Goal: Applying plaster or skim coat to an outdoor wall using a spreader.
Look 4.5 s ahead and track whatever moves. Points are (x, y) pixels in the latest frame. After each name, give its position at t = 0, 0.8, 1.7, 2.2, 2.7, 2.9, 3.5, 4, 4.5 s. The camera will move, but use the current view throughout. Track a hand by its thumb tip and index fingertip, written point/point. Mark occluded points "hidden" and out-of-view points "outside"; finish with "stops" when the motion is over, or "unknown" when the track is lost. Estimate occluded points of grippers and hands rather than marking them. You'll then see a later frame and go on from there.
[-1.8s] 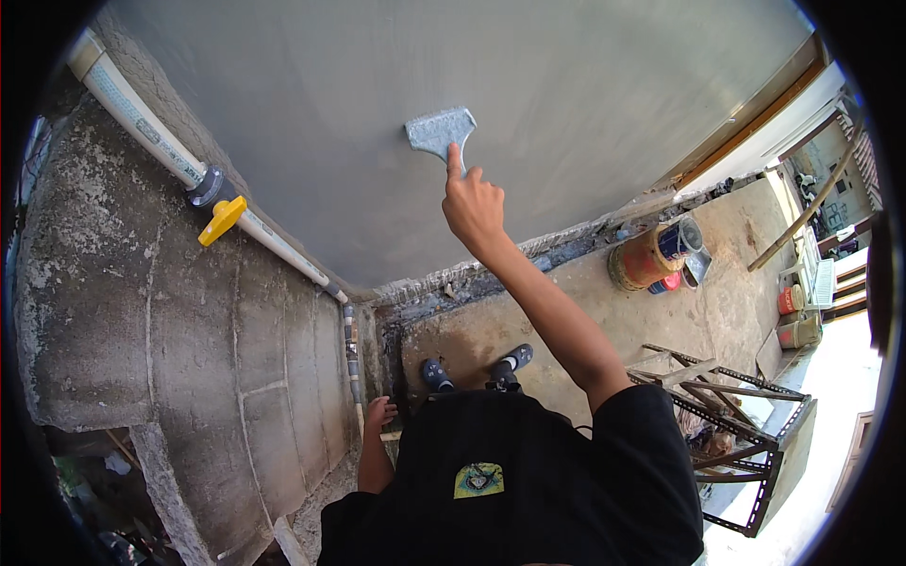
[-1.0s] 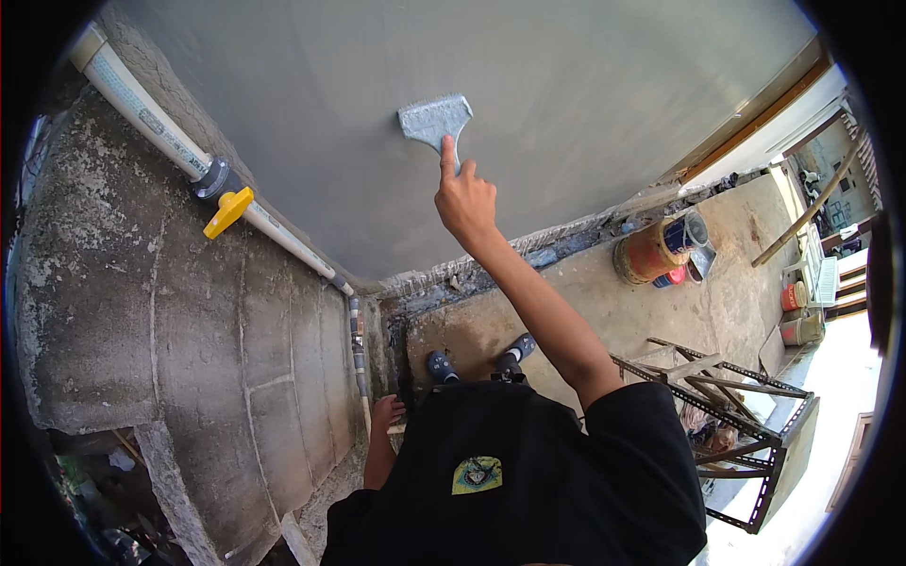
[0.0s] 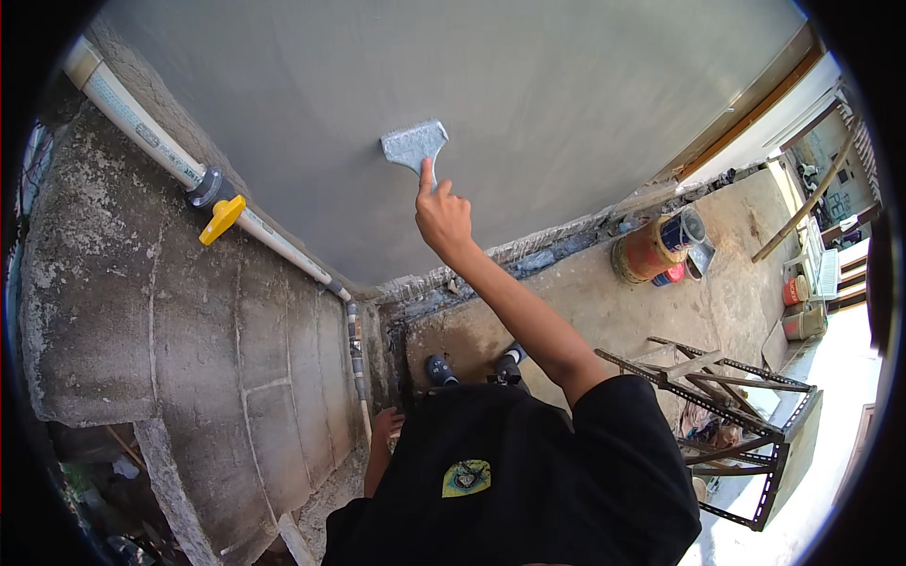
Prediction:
wide gray paint-covered brush: (416, 149) (556, 42) (579, 39) (536, 138) (565, 56) (531, 54) (502, 159) (486, 167) (477, 78)
left hand: (395, 410)/(393, 406) (400, 400)/(400, 398) (431, 403)/(424, 394) (420, 406)/(419, 406) (423, 401)/(423, 400) (426, 405)/(426, 403) (407, 424)/(406, 422) (374, 392)/(378, 390) (394, 415)/(393, 414)
right hand: (432, 200)/(429, 161) (570, 104)/(571, 64) (604, 99)/(596, 63) (554, 176)/(551, 149) (588, 118)/(577, 85) (548, 118)/(546, 77) (520, 190)/(512, 164) (502, 204)/(500, 172) (499, 146)/(495, 104)

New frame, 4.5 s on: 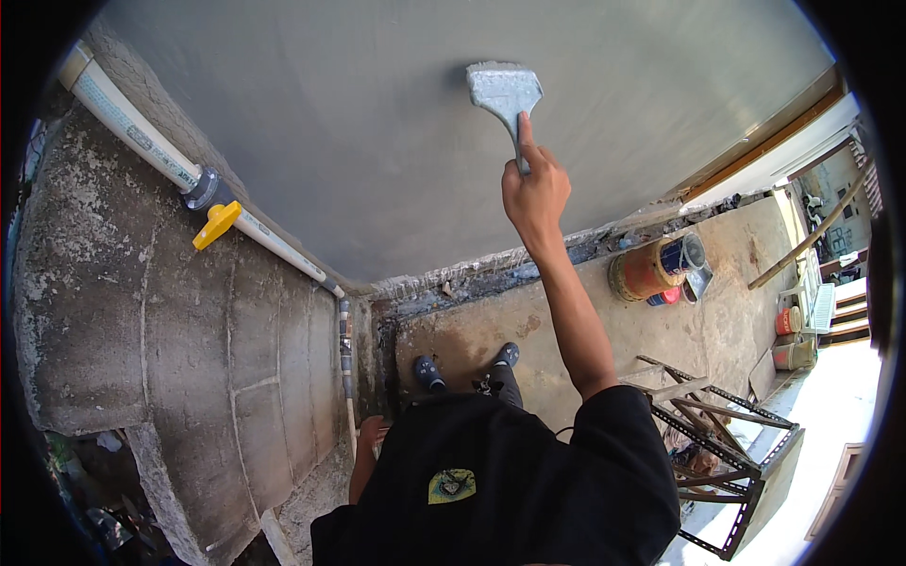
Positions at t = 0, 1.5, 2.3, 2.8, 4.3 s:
wide gray paint-covered brush: (505, 95) (547, 159) (500, 204) (491, 123) (320, 9)
left hand: (380, 414)/(380, 412) (372, 418)/(373, 414) (368, 428)/(370, 429) (369, 404)/(373, 403) (383, 375)/(389, 373)
right hand: (518, 170)/(520, 125) (571, 203)/(566, 167) (514, 237)/(511, 212) (499, 187)/(503, 144) (372, 82)/(368, 13)

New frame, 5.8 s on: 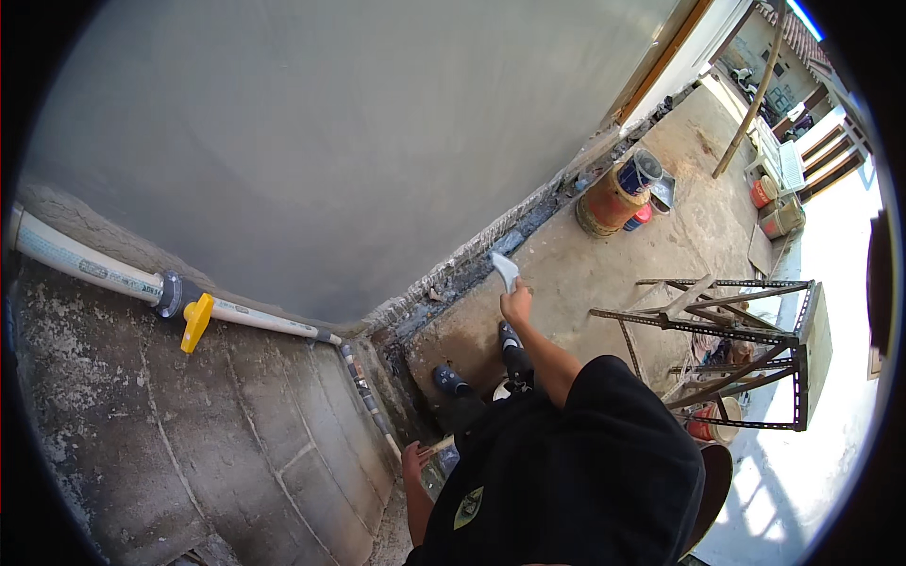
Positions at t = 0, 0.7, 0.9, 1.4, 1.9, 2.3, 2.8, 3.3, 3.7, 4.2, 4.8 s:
wide gray paint-covered brush: (507, 269) (591, 249) (549, 234) (561, 234) (541, 297) (570, 310) (577, 309) (568, 311) (556, 330) (535, 360) (551, 282)
large upside-down orange bucket: (607, 202) (607, 202) (607, 202) (607, 202) (607, 202) (604, 200) (600, 200) (595, 214) (588, 233) (579, 250) (586, 253)
dark blue pail of gray coating: (638, 173) (638, 173) (638, 173) (638, 173) (638, 173) (637, 175) (634, 178) (630, 194) (625, 217) (618, 231) (620, 226)
left hand: (415, 443)/(416, 441) (452, 360)/(453, 360) (522, 291)/(522, 295) (563, 251)/(567, 256) (549, 302)/(555, 308) (581, 318)/(589, 324) (590, 314)/(598, 321) (582, 318)/(589, 324) (573, 337)/(579, 344) (551, 366)/(559, 371) (571, 294)/(575, 296)
right hand: (508, 295)/(514, 282) (580, 272)/(581, 271) (555, 258)/(560, 251) (585, 246)/(582, 236) (620, 208)/(622, 207) (618, 203)/(620, 201) (619, 207)/(619, 207) (613, 228)/(614, 231) (606, 253)/(607, 254) (592, 266)/(593, 267) (592, 283)/(592, 295)

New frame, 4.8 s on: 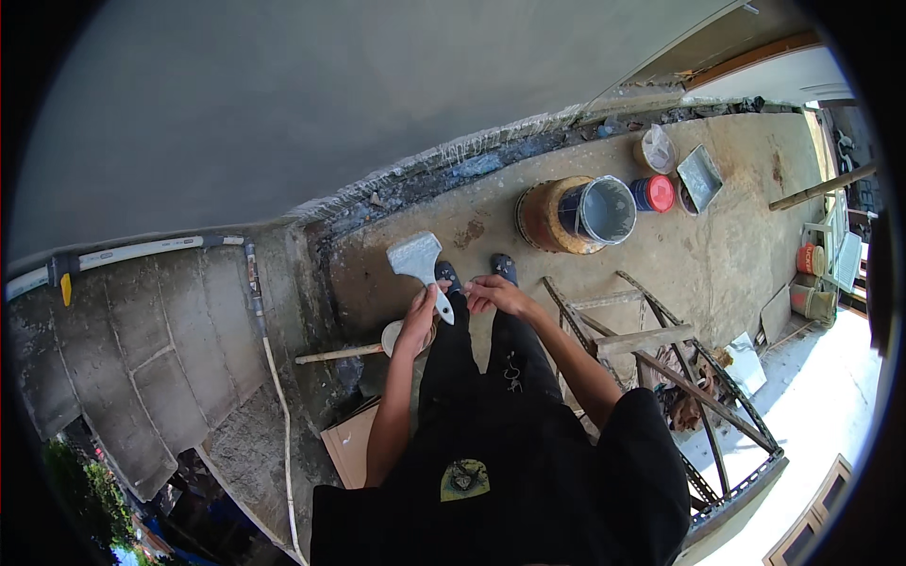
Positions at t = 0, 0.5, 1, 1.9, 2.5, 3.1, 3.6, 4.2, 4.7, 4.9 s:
wide gray paint-covered brush: (418, 259) (554, 196) (603, 215) (608, 217) (619, 229) stops
left hand: (433, 286)/(448, 287) (513, 240)/(525, 242) (426, 391)/(426, 390) (428, 394)/(431, 392) (420, 371)/(423, 370) (437, 395)/(440, 393) (440, 386)/(443, 385) stops
right hand: (471, 284)/(470, 296) (578, 249)/(572, 259) (621, 215)/(622, 217) (625, 239)/(621, 243) (623, 260)/(626, 264) (615, 267)/(620, 267) (609, 270)/(616, 267) (617, 262)/(620, 267) stops

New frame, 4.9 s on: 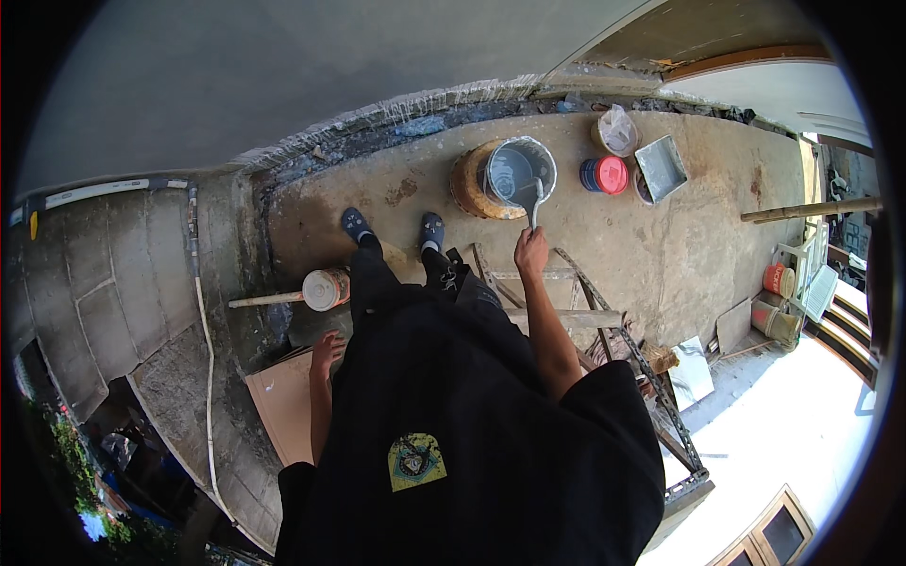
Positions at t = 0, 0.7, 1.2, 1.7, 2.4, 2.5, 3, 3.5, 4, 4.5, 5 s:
wide gray paint-covered brush: (531, 197) (530, 196) (530, 198) (530, 200) (539, 199) (540, 200) (534, 197) (537, 202) (535, 196) (410, 132) (277, 129)
left hand: (330, 330)/(337, 331) (329, 331)/(335, 332) (329, 333)/(336, 333) (328, 332)/(336, 332) (328, 333)/(334, 334) (328, 333)/(334, 334) (325, 328)/(331, 330) (329, 322)/(334, 320) (329, 318)/(334, 316) (309, 327)/(315, 326) (230, 330)/(238, 329)
right hand: (528, 228)/(532, 236) (528, 227)/(533, 234) (527, 228)/(532, 235) (526, 230)/(532, 237) (529, 231)/(536, 237) (529, 231)/(535, 237) (530, 228)/(535, 233) (524, 233)/(531, 232) (528, 227)/(534, 227) (409, 152)/(411, 166) (275, 137)/(280, 148)

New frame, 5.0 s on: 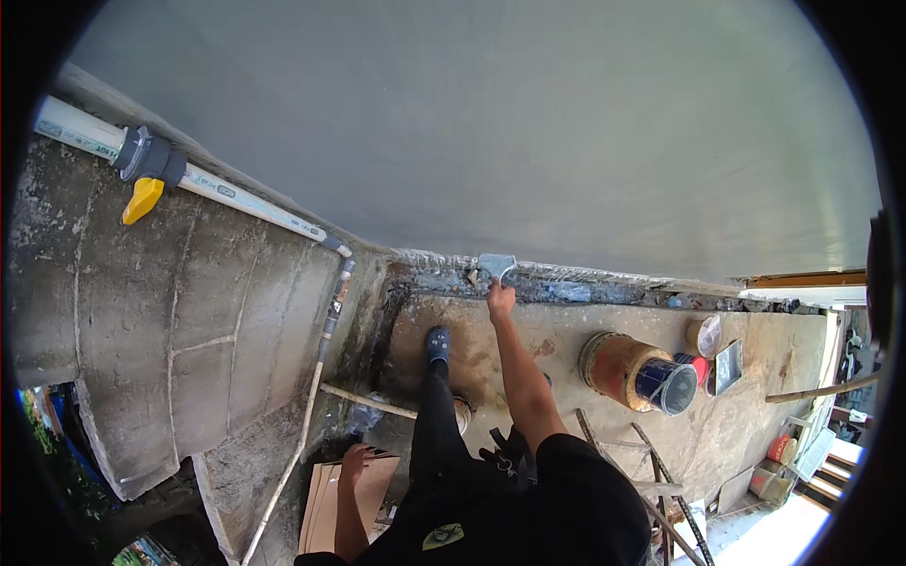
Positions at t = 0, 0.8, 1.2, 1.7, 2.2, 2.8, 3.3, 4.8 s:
wide gray paint-covered brush: (497, 266) (501, 245) (490, 254) (501, 229) (529, 252) (533, 275) (569, 242) (530, 285)
left hand: (362, 446)/(368, 445) (362, 465)/(366, 465) (337, 481)/(337, 486) (325, 446)/(328, 451) (352, 467)/(357, 468) (352, 454)/(354, 458) (341, 449)/(341, 453) (356, 449)/(357, 453)
right hand: (494, 275)/(491, 286) (507, 269)/(504, 279) (485, 267)/(481, 278) (503, 255)/(501, 266) (527, 269)/(523, 288) (532, 286)/(529, 298) (571, 273)/(565, 287) (531, 295)/(529, 308)

